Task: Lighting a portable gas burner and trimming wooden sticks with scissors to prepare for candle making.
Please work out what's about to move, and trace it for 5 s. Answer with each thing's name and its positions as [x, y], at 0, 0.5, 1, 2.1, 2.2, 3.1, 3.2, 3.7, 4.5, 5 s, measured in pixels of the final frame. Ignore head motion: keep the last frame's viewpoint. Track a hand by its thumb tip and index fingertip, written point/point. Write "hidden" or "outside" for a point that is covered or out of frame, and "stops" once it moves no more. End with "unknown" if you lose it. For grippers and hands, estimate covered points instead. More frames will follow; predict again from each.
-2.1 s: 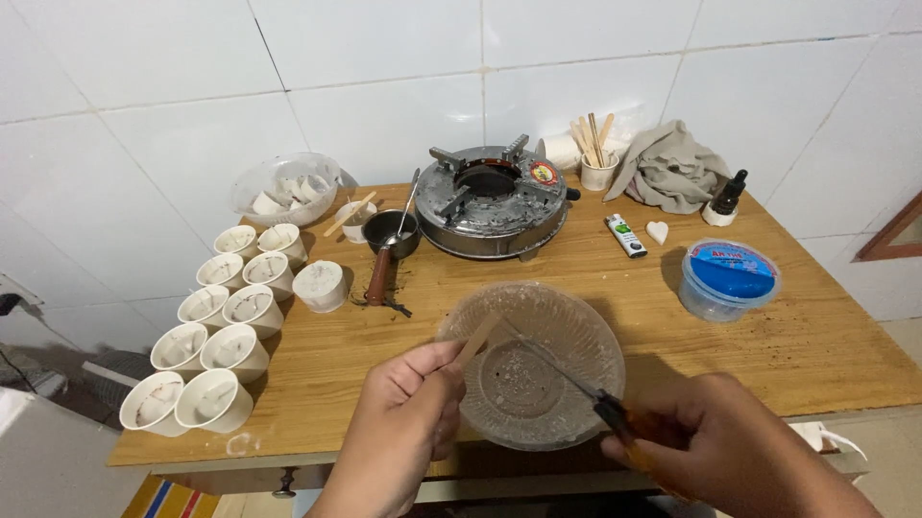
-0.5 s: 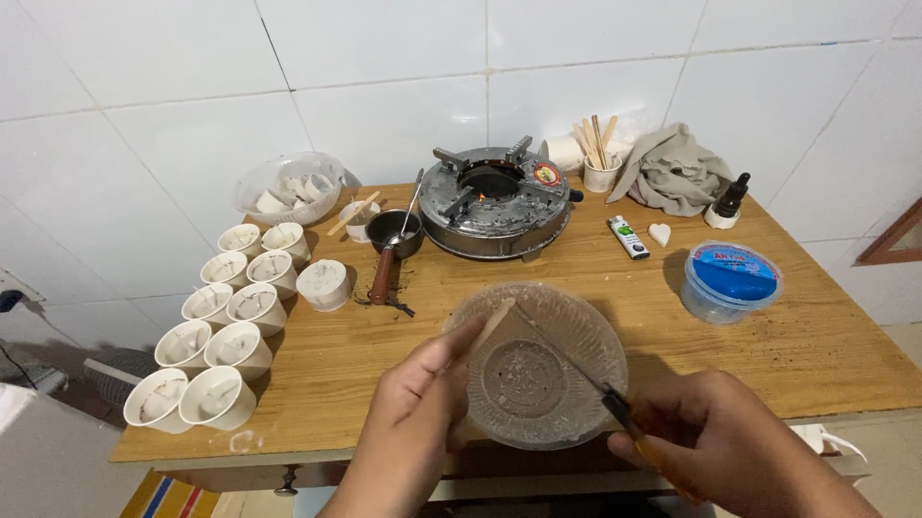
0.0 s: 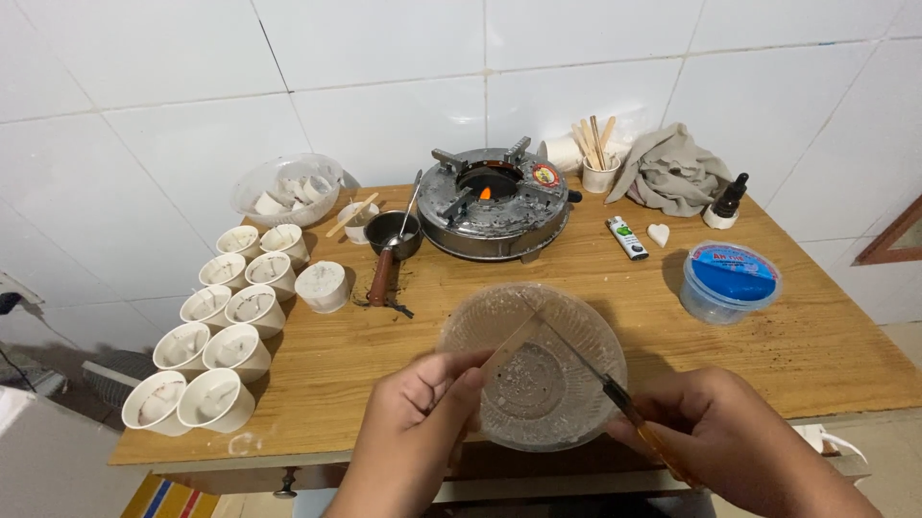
flat wooden craft stick: [497, 358] [496, 354] [480, 343] [480, 337] [481, 335] [498, 327] [501, 326] [512, 321] stops
left hand: [479, 371]/[503, 358] [471, 375]/[494, 361] [457, 367]/[476, 352] [455, 362]/[475, 354] [458, 361]/[479, 353] [476, 359]/[495, 363] [474, 361]/[497, 355] [482, 367]/[501, 375] [482, 364]/[490, 393] [486, 361]/[493, 386]
right hand: [608, 428]/[675, 439] [607, 430]/[666, 443] [611, 424]/[669, 438] [615, 427]/[663, 446] [608, 435]/[669, 448] [595, 420]/[647, 440] [596, 419]/[647, 440] [603, 414]/[649, 435] [593, 430]/[634, 447] [602, 428]/[623, 444]

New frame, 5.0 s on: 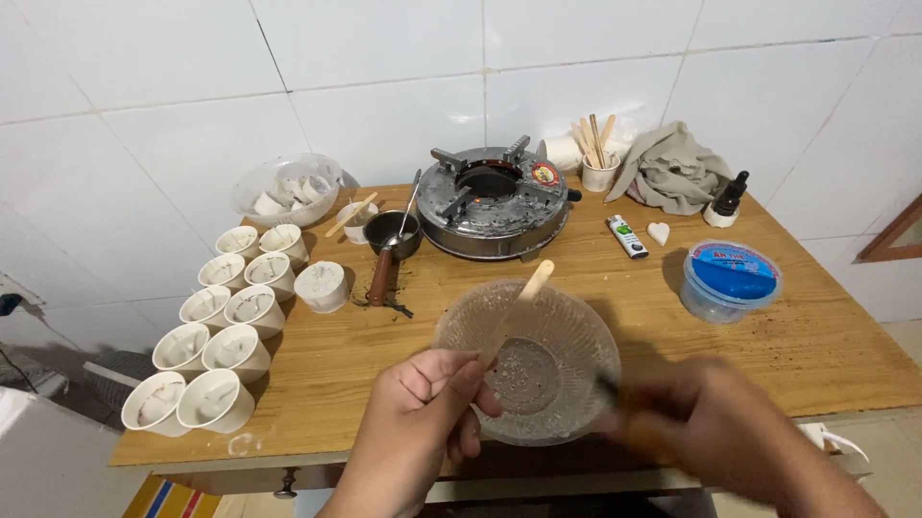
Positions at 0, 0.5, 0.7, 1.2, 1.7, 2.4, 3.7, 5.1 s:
flat wooden craft stick: [511, 318] [495, 302] [478, 292] [496, 298] [507, 293] [486, 322] [459, 286] [512, 296]
orange-handled scissors: [606, 384] [596, 398] [604, 406] [596, 401] [593, 362] [591, 405] [629, 380] [595, 392]
left hand: [483, 361]/[491, 385] [465, 346]/[478, 352] [446, 343]/[459, 330] [461, 351]/[467, 338] [471, 354]/[483, 334] [471, 354]/[462, 312] [419, 316]/[436, 312] [477, 352]/[476, 322]
right hand: [601, 427]/[621, 442] [594, 443]/[655, 446] [608, 455]/[665, 458] [596, 454]/[635, 455] [662, 369]/[605, 438] [591, 455]/[643, 459] [642, 426]/[682, 458] [589, 438]/[639, 448]

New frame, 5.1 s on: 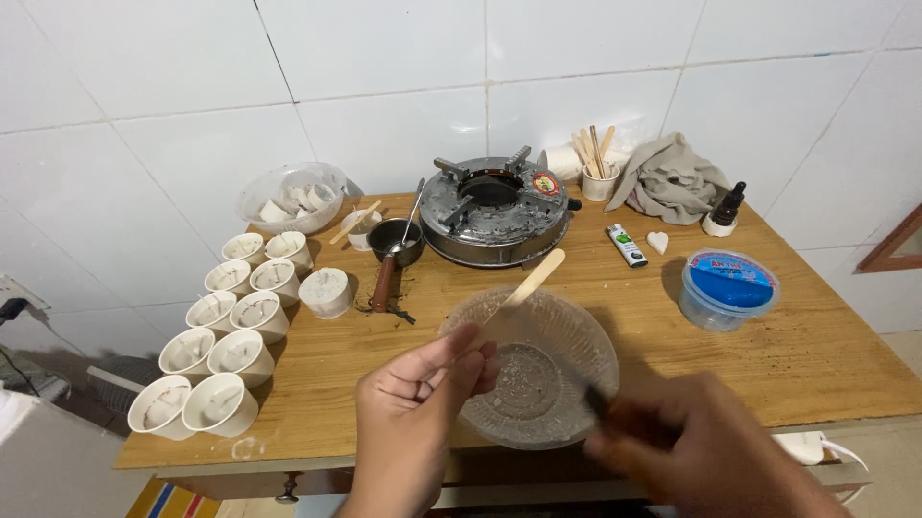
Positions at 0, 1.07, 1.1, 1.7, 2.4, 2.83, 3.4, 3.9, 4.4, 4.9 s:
orange-handled scissors: [594, 399] [601, 385] [588, 402] [622, 355] [579, 403] [600, 393] [573, 413] [585, 390] [591, 386] [568, 418]
left hand: [477, 357]/[476, 328] [484, 359]/[484, 332] [484, 359]/[483, 332] [464, 356]/[464, 330] [451, 360]/[411, 414] [472, 359]/[427, 443] [465, 360]/[416, 434] [458, 360]/[405, 410] [462, 363]/[408, 413] [468, 361]/[419, 440]
right hand: [588, 444]/[638, 453] [593, 428]/[634, 450] [585, 447]/[623, 464] [617, 393]/[667, 423] [576, 448]/[620, 459] [598, 431]/[608, 439] [570, 460]/[632, 466] [577, 430]/[624, 445] [587, 432]/[632, 443] [571, 466]/[617, 469]

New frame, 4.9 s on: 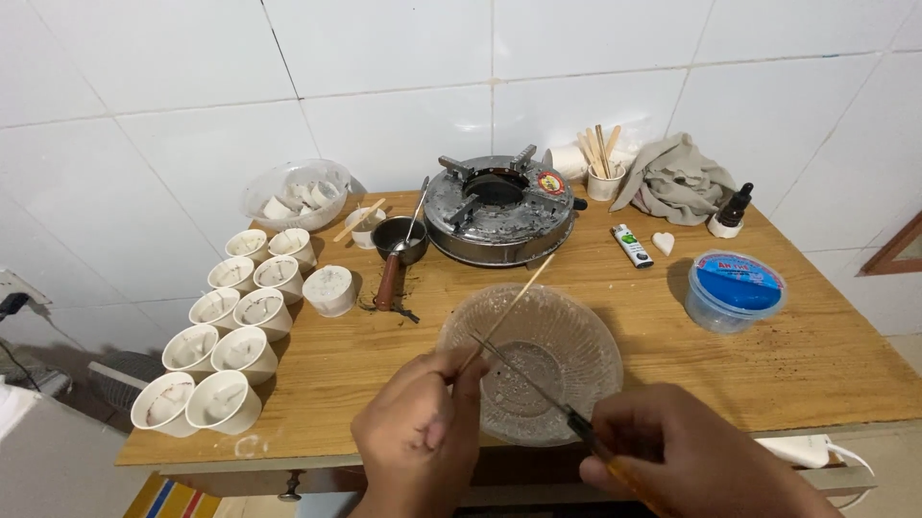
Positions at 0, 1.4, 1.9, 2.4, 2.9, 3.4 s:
flat wooden craft stick: [513, 304] [466, 306] [491, 322] [499, 318] [556, 315] [558, 302]
orange-handled scissors: [575, 420] [669, 316] [652, 333] stops
left hand: [477, 362]/[428, 442] [432, 354]/[400, 388] [446, 369]/[409, 415] [457, 360]/[418, 409] [503, 350]/[449, 391] [499, 338]/[447, 379]
right hand: [578, 468]/[625, 472] [689, 353]/[714, 399] [664, 361]/[688, 369] [663, 345]/[665, 327] [630, 310]/[613, 279] [632, 282]/[618, 275]

